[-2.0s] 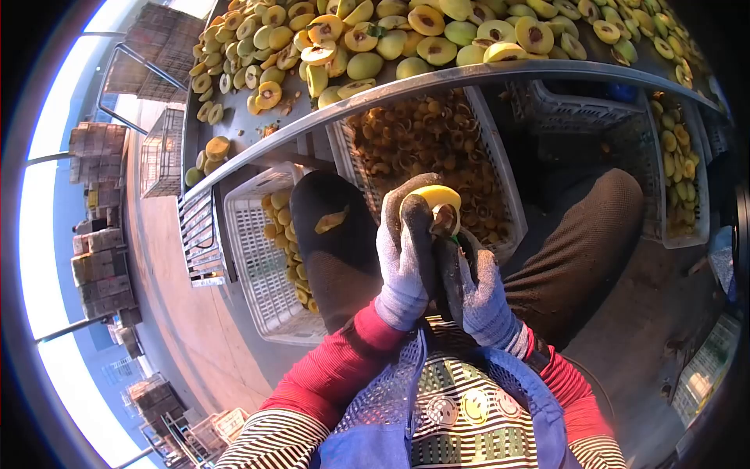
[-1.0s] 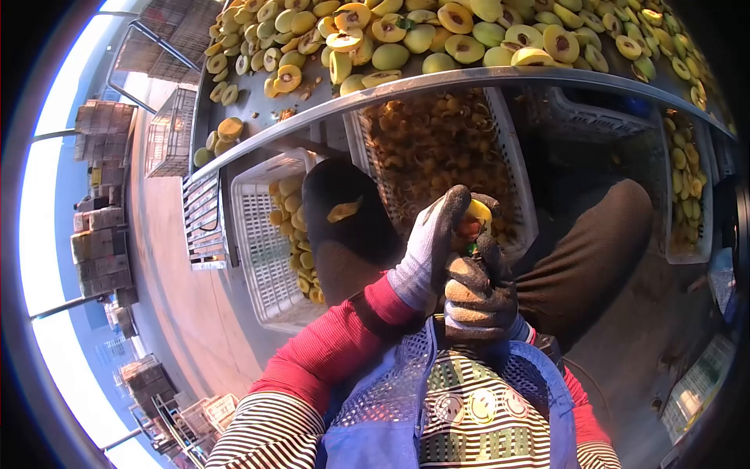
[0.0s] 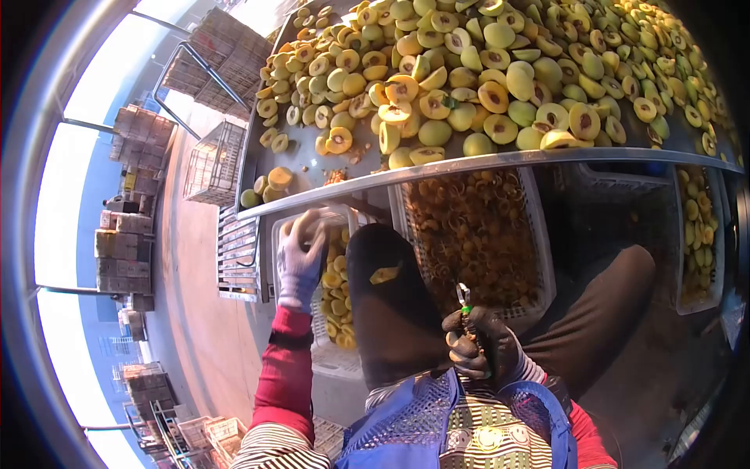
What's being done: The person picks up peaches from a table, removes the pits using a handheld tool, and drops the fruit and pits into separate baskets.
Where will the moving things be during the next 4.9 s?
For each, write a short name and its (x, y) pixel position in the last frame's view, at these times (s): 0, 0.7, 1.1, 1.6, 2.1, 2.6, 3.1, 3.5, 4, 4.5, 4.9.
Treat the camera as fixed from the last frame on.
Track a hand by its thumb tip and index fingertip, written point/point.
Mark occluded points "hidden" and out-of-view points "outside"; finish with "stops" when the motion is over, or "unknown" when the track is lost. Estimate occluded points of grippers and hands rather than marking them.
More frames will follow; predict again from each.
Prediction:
green-handled pitting tool: (465, 310) (487, 286) (497, 286) (496, 271) (472, 251) (482, 286) (503, 284) (477, 278) (496, 255) (487, 280) (503, 286)
yellow peach half: (339, 141) (364, 161) (359, 156) (365, 155) (435, 213) (479, 260) (409, 264) hidden hidden hidden hidden
yellow peach half: (389, 137) (389, 137) (389, 137) (389, 137) (389, 137) (389, 137) (389, 137) (389, 137) (414, 187) (479, 250) (493, 262)
left hand: (325, 228)/(313, 214) (360, 177)/(355, 153) (365, 167)/(355, 146) (366, 173)/(355, 146) (420, 210)/(440, 188) (471, 242)/(482, 232) (375, 246)/(403, 237) (377, 157)/(357, 140) (406, 190)/(406, 172) (475, 243)/(483, 241) (483, 254)/(493, 254)
right hand: (478, 312)/(452, 328) (487, 281)/(469, 290) (502, 277)/(489, 287) (488, 278)/(482, 283) (474, 254)/(464, 263) (476, 306)/(472, 297) (516, 279)/(508, 304) (488, 276)/(470, 301) (496, 257)/(482, 257) (484, 293)/(491, 271) (496, 303)/(504, 282)

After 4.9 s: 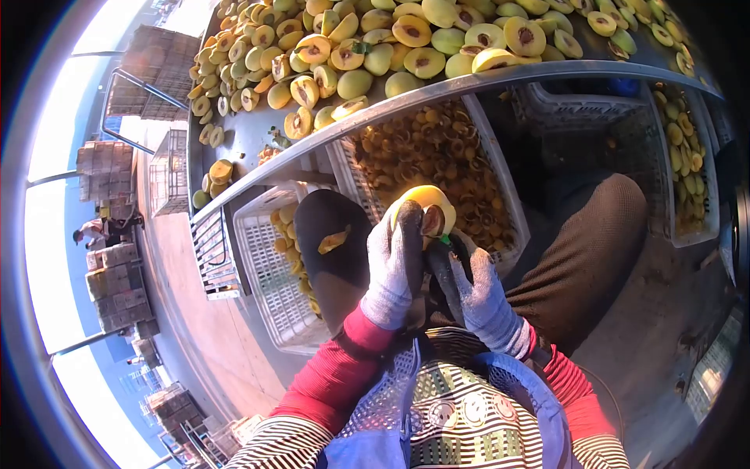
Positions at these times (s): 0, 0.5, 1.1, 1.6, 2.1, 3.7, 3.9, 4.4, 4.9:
green-handled pitting tool: (444, 239) (443, 248) (476, 256) (430, 244) (418, 202) (439, 256) (427, 260) (426, 229) (404, 218)
yellow peach half: (425, 213) (437, 227) (448, 239) hidden hidden hidden hidden hidden hidden
yellow peach half: (298, 123) (298, 123) (298, 123) (298, 123) (368, 172) (359, 244) hidden hidden hidden
yellow peach half: (305, 91) (305, 91) (305, 91) (305, 91) (305, 91) (305, 91) (305, 91) (305, 92) (391, 191)
left hand: (410, 206)/(427, 203) (418, 189)/(433, 182) (431, 213)/(457, 210) (265, 147)/(251, 146) (369, 160)/(353, 149) (324, 228)/(347, 219) (258, 216)/(253, 212) (316, 110)/(305, 95) (361, 173)/(367, 172)
right hand: (439, 261)/(444, 234) (434, 286)/(432, 251) (499, 247)/(491, 301) (444, 235)/(430, 272) (411, 216)/(410, 208) (455, 247)/(452, 289) (443, 251)/(429, 293) (440, 224)/(420, 258) (401, 241)/(407, 214)

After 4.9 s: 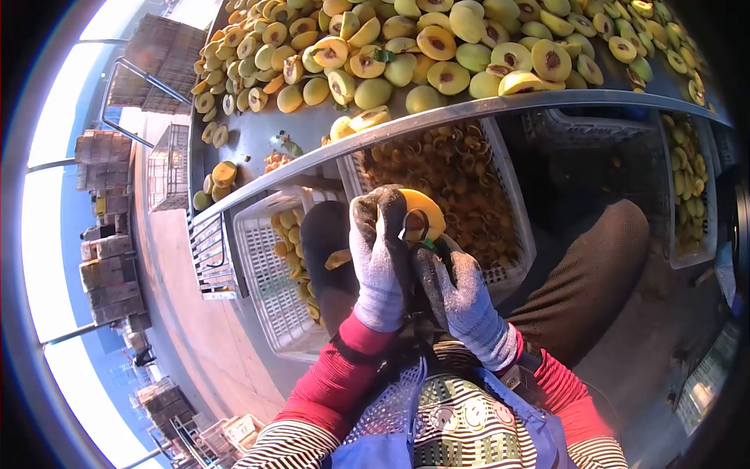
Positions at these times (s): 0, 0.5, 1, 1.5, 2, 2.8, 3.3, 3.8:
green-handled pitting tool: (427, 244) (447, 258) (457, 264) (451, 266) (470, 281) (457, 248) (447, 235) (482, 243)
yellow peach half: (416, 217) (434, 243) (445, 244) (448, 248) (446, 252) hidden hidden hidden
yellow peach half: (343, 129) (343, 129) (343, 129) (343, 129) (343, 129) (345, 123) (428, 210) (436, 257)
left hand: (388, 197)/(391, 195) (409, 229)/(413, 228) (415, 230)/(418, 229) (444, 220)/(450, 219) (418, 226)/(446, 233) (346, 131)/(333, 112) (388, 205)/(417, 165) (438, 244)/(435, 230)
right hand: (423, 267)/(430, 240) (442, 284)/(449, 258) (447, 289)/(455, 263) (449, 295)/(436, 284) (485, 271)/(480, 313) (466, 241)/(447, 269) (448, 241)/(434, 248) (459, 260)/(466, 248)

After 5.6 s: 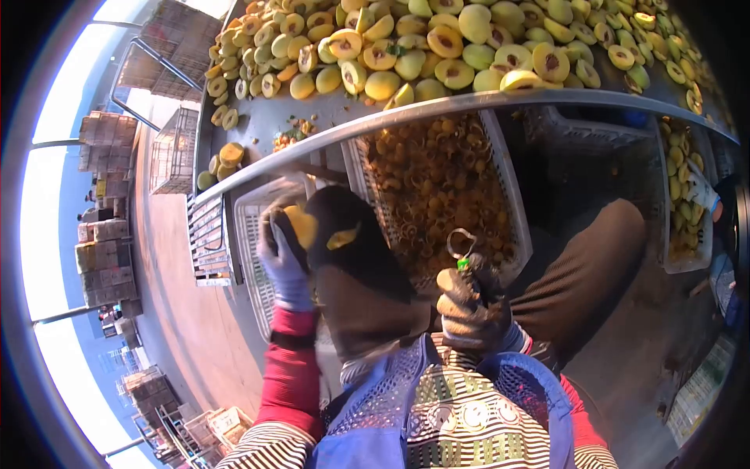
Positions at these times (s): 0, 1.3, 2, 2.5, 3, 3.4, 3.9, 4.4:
green-handled pitting tool: (464, 264) (498, 213) (472, 252) (474, 253) (467, 264) (473, 276) (456, 265) (447, 235)
yellow peach half: (401, 97) (461, 218) (461, 231) (474, 232) (476, 244) (479, 250) hidden hidden
left hand: (306, 226)/(291, 214) (433, 188)/(461, 190) (436, 212)/(459, 219) (458, 213)/(468, 220) (475, 219)/(484, 221) (477, 238)/(487, 225) (272, 208)/(281, 196) (553, 61)/(555, 25)
right hand: (477, 255)/(473, 297) (479, 228)/(474, 221) (460, 279)/(471, 256) (468, 282)/(467, 260) (475, 285)/(467, 271) (483, 269)/(479, 312) (468, 256)/(461, 291) (454, 234)/(433, 256)

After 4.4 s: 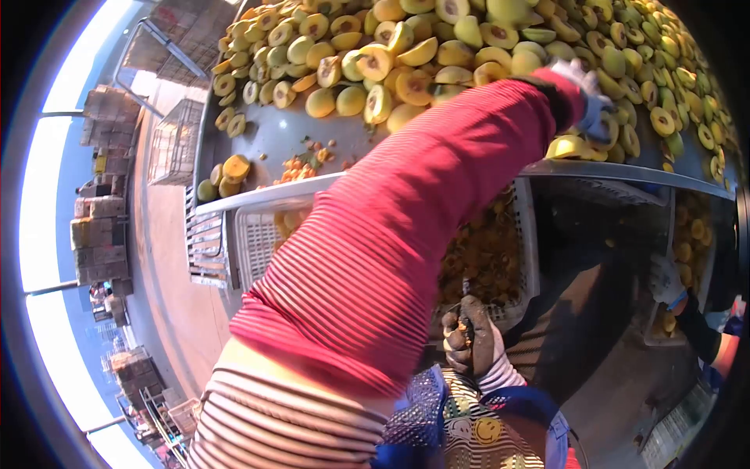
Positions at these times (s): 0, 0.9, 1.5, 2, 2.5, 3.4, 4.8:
green-handled pitting tool: (465, 300) (481, 310) (463, 346) (467, 349) (476, 356) (500, 294) (472, 363)
yellow peach half: hidden (456, 274) (457, 340) (463, 341) (382, 309) hidden hidden
yellow peach half: hidden (419, 150) (419, 150) (419, 150) (419, 150) (437, 152) (481, 336)
left hand: (605, 131)/(614, 89) (465, 277)/(465, 253) (459, 331)/(468, 302) (466, 325)/(474, 313) (355, 292)/(375, 272) (453, 188)/(430, 128) (465, 308)/(486, 313)
right hand: (471, 299)/(449, 320) (488, 325)/(470, 325) (455, 359)/(461, 335) (452, 369)/(452, 350) (494, 350)/(479, 390) (501, 299)/(474, 317) (488, 348)/(480, 394)

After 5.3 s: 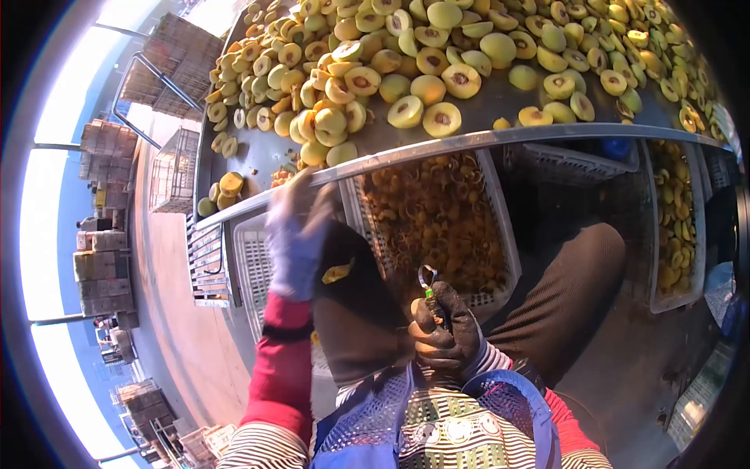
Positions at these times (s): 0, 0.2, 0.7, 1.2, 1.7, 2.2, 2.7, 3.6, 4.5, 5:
green-handled pitting tool: (429, 292) (441, 279) (468, 252) (459, 279) (461, 286) (458, 300) (460, 303) (440, 292) (459, 280) (464, 285)
yellow peach half: (442, 120) (457, 113) (461, 222) (453, 261) (455, 270) (460, 284) (460, 293) hidden hidden hidden
yellow-green peach half: (405, 113) (405, 113) (405, 113) (405, 113) (405, 113) (405, 113) (405, 113) (405, 113) (455, 253) (456, 260)
left hand: (329, 195)/(306, 177) (460, 123)/(436, 99) (437, 200)/(450, 194) (437, 251)/(444, 235) (438, 265)/(440, 244) (447, 267)/(451, 261) (471, 278)/(479, 270) (401, 144)/(380, 116) (444, 232)/(457, 227) (437, 249)/(448, 229)
right hand: (443, 287)/(434, 324) (451, 276)/(433, 305) (459, 278)/(468, 254) (450, 309)/(458, 284) (450, 315)/(460, 289) (452, 326)/(446, 302) (459, 329)/(451, 319) (454, 284)/(439, 321) (448, 307)/(453, 281) (449, 310)/(462, 285)

